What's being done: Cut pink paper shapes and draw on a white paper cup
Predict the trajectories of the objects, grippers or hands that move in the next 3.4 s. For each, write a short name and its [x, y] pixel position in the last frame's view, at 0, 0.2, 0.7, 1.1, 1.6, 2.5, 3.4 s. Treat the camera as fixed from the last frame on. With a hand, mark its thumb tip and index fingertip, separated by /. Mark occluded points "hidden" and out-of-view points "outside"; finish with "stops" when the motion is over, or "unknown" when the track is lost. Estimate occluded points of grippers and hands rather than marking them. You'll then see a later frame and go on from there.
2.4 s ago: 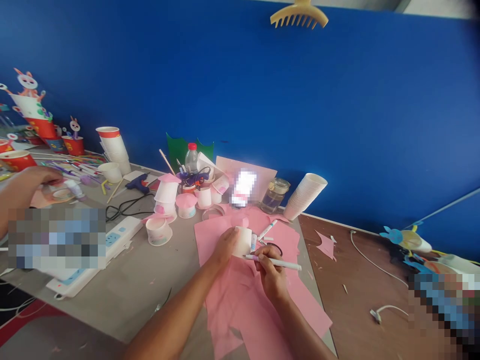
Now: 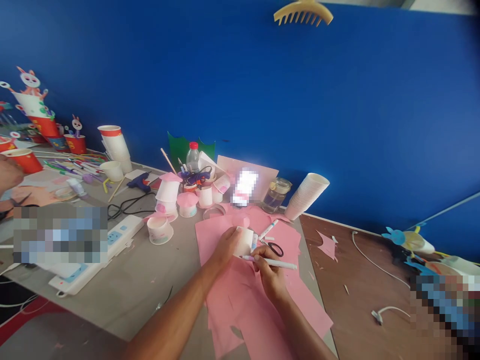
right hand: [255, 254]/[255, 261] [260, 251]/[260, 258] [262, 252]/[262, 258] [259, 253]/[258, 259] [264, 250]/[263, 257] stops

